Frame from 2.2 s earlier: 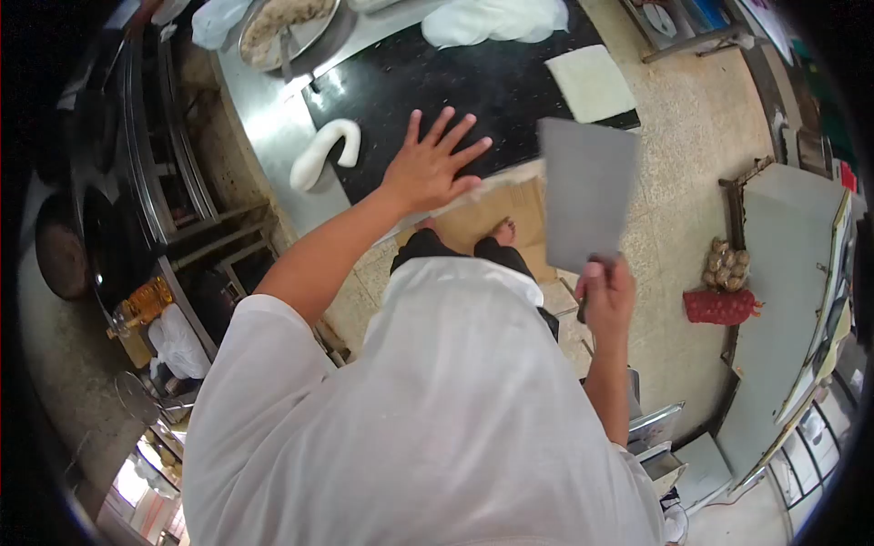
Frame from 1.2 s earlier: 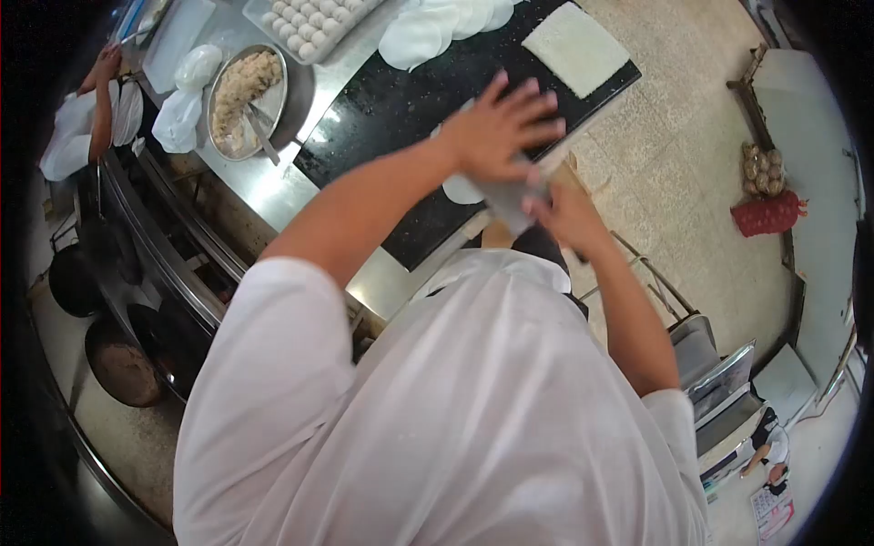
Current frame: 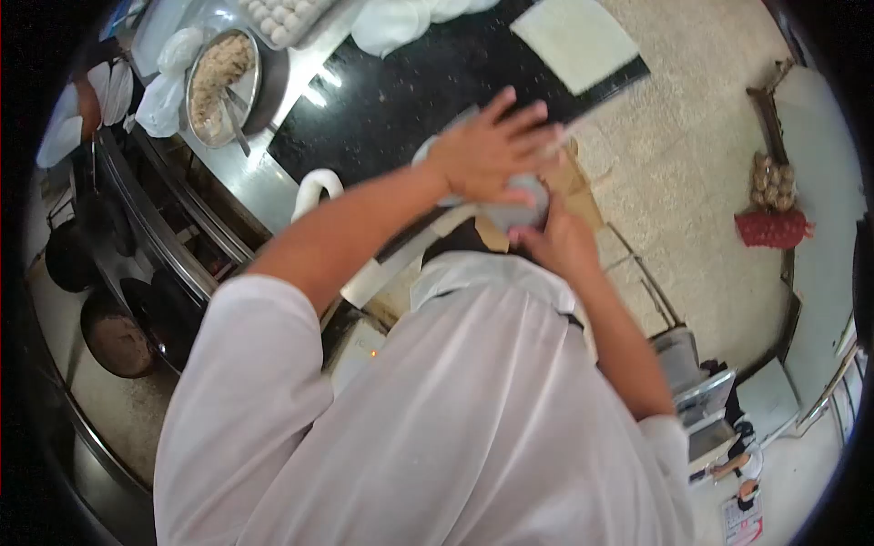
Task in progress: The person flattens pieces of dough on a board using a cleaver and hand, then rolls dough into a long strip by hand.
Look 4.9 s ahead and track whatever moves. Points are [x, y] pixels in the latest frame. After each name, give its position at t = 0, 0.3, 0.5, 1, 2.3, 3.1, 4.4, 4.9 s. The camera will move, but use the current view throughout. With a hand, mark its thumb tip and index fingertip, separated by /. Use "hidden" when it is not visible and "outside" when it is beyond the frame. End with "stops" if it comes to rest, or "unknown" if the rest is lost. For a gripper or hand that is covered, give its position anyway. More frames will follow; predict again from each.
steel cleaver with black handle: [503, 195] [488, 193] [482, 184] [497, 228] [589, 54] [378, 216] [472, 187] [485, 160]
long white dough roll: [313, 187] [313, 187] [313, 187] [313, 187] [313, 187] [297, 202] [296, 210] [296, 210]
small round dough wrapper: hidden hidden hidden hidden hidden [322, 223] [433, 183] [433, 183]
left hand: [524, 195]/[556, 155] [510, 179]/[540, 132] [489, 185]/[523, 142] [492, 175]/[462, 158] [373, 190]/[353, 184] [332, 217]/[324, 213] [497, 163]/[520, 116] [499, 158]/[541, 121]
right hand: [510, 226]/[540, 197] [499, 219]/[523, 188] [488, 216]/[515, 181] [503, 284]/[532, 265] [599, 96]/[597, 101] [438, 259]/[444, 251] [487, 189]/[505, 185] [495, 186]/[528, 154]

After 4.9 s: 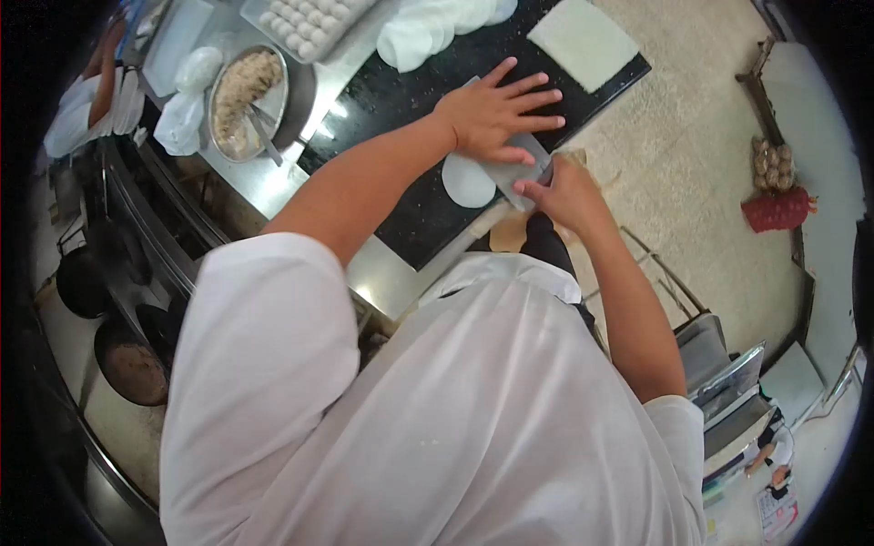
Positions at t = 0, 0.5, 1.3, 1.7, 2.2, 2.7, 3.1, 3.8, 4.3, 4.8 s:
steel cleaver with black handle: [513, 161] [514, 160] [509, 215] [535, 173] [513, 131] [544, 147] [634, 37] [457, 206] [412, 225] [616, 171]
long white dough roll: [340, 208] [340, 208] [340, 208] [340, 208] [340, 208] [340, 208] [343, 215] [322, 220] [330, 223] [331, 219]
small round dough wrapper: [468, 179] [468, 179] [468, 179] [468, 179] [468, 170] [408, 65] [387, 60] hidden hidden hidden
left hand: [528, 157]/[562, 120] [534, 152]/[561, 115] [525, 205]/[554, 165] [543, 119]/[511, 80] [466, 159]/[456, 137] [370, 55]/[352, 44] [386, 171]/[347, 167] [385, 220]/[363, 212] [379, 230]/[368, 218] [502, 184]/[487, 145]
right hand: [525, 185]/[551, 154] [526, 192]/[557, 170] [519, 238]/[538, 211] [536, 220]/[563, 195] [536, 188]/[557, 178] [589, 184]/[591, 167] [640, 88]/[634, 93] [508, 249]/[508, 239] [477, 252]/[476, 242] [642, 232]/[641, 231]

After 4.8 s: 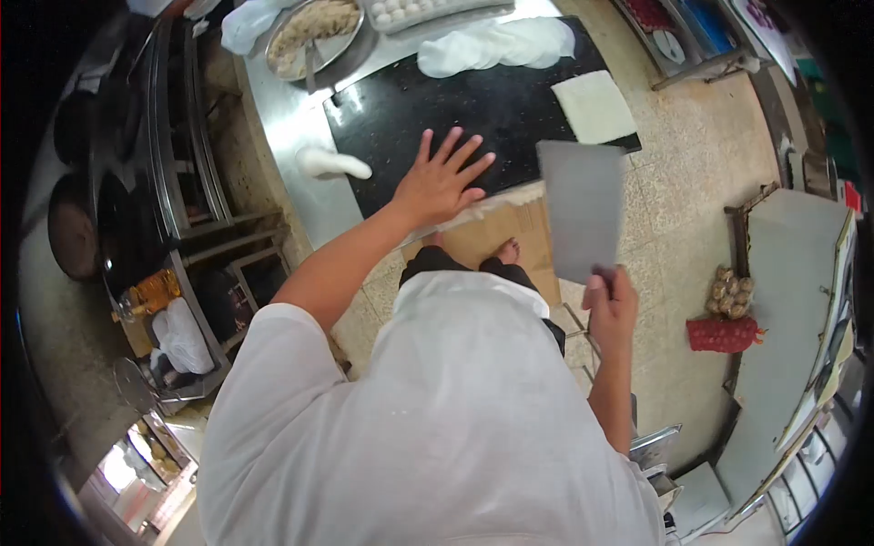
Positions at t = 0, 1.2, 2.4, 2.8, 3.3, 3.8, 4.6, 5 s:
steel cleaver with black handle: [582, 212] [471, 213] [523, 169] [523, 193] [492, 243] [465, 159] [594, 109] [596, 104]
small round dough wrapper: hidden hidden [470, 180] [470, 180] [470, 180] [460, 161] hidden hidden
left hand: [481, 194]/[483, 157] [486, 238]/[527, 217] [544, 172]/[580, 154] [546, 206]/[583, 185] [496, 191]/[484, 170] [466, 146]/[470, 129] [462, 165]/[457, 172] [367, 183]/[365, 196]
right hand: [588, 269]/[587, 270] [478, 246]/[504, 229] [523, 202]/[554, 195] [521, 237]/[552, 223] [492, 298]/[516, 288] [485, 206]/[504, 197] [606, 144]/[611, 152] [602, 148]/[622, 141]

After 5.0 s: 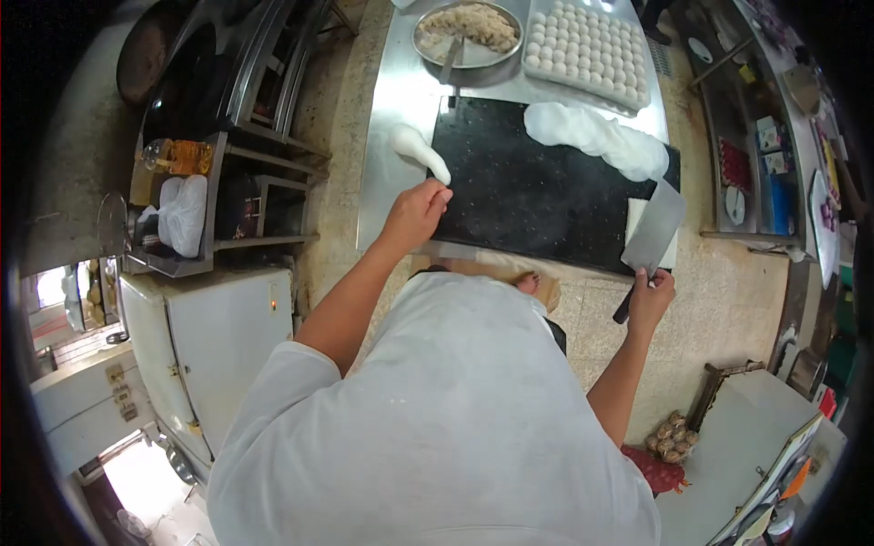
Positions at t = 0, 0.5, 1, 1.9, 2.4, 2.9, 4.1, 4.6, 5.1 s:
long white dough roll: [421, 152] [403, 141] [475, 205] [503, 202] [498, 224] [512, 173] [502, 215] [511, 210] [512, 172]
left hand: [450, 189]/[440, 197] [398, 156]/[399, 135] [481, 239]/[494, 208] [513, 200]/[507, 157] [501, 240]/[494, 202] [530, 152]/[531, 115] [487, 228]/[488, 187] [503, 220]/[496, 181] [510, 139]/[510, 108]
right hand: [639, 267]/[657, 269] [428, 171]/[434, 145] [506, 244]/[508, 219] [499, 207]/[503, 171] [490, 267]/[486, 224] [499, 135]/[512, 106] [475, 236]/[479, 196] [474, 219]/[483, 178] [503, 135]/[518, 107]

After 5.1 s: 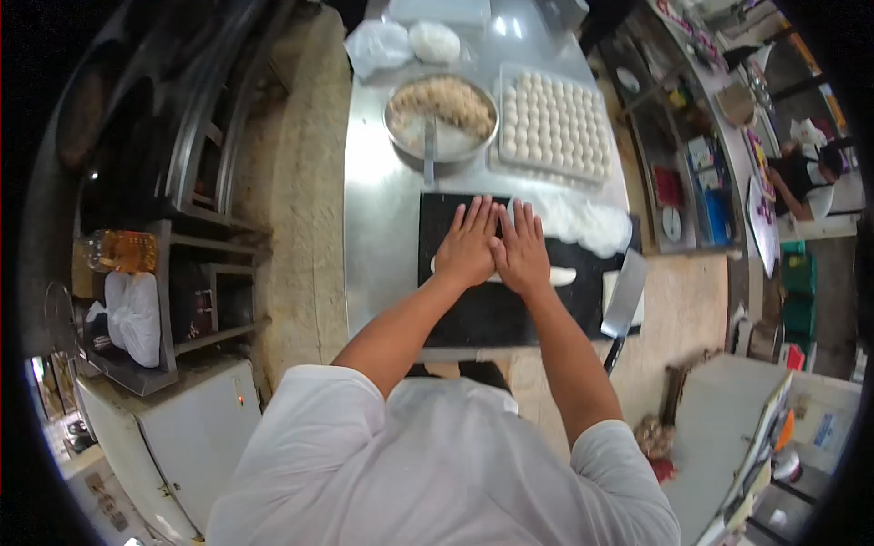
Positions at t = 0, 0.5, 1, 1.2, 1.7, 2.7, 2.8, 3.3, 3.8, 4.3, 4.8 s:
long white dough roll: [503, 272] [467, 263] [500, 303] [538, 281] [543, 312] [440, 300] [445, 318] [547, 288] [538, 316] [411, 316] [414, 303]
left hand: [497, 237]/[493, 203] [497, 272]/[494, 234] [472, 331]/[465, 289] [486, 232]/[461, 196] [466, 327]/[448, 291] [511, 269]/[511, 233] [522, 312]/[522, 272] [493, 234]/[473, 196] [455, 313]/[441, 290] [345, 302]/[334, 293] [403, 239]/[396, 224]
right hand: [493, 236]/[504, 204] [508, 271]/[533, 242] [515, 334]/[529, 302] [533, 238]/[556, 209] [477, 320]/[475, 284] [480, 256]/[494, 222] [469, 309]/[490, 272] [506, 244]/[526, 210] [524, 287]/[538, 251] [468, 353]/[482, 318] [468, 290]/[500, 260]

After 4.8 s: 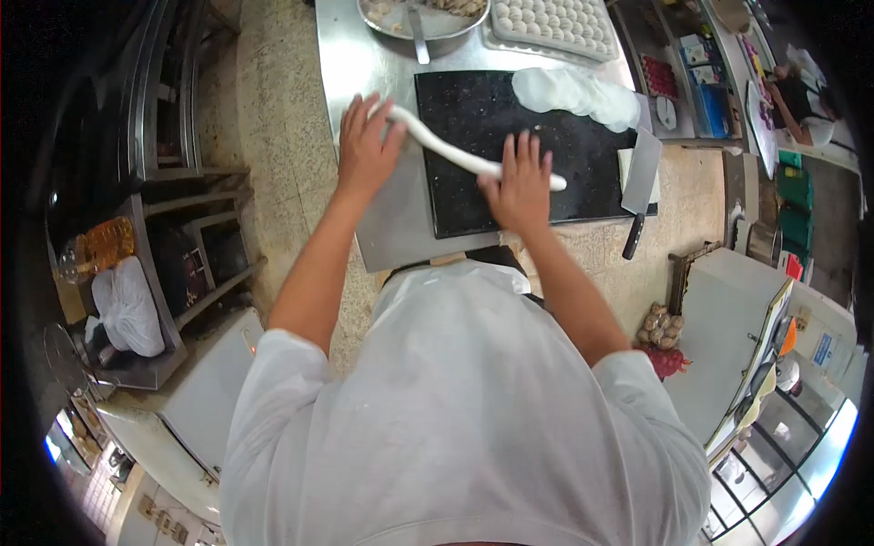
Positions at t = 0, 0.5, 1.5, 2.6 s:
steel cleaver with black handle: [640, 173] [640, 173] [640, 173] [680, 197]
long white dough roll: [462, 158] [539, 171] [575, 261] [444, 163]
left hand: [402, 123]/[391, 110] [611, 505]/[602, 448] [631, 505]/[615, 516] [571, 172]/[566, 135]
right hand: [481, 171]/[512, 136] [488, 134]/[503, 95] [547, 255]/[579, 225] [665, 236]/[657, 240]

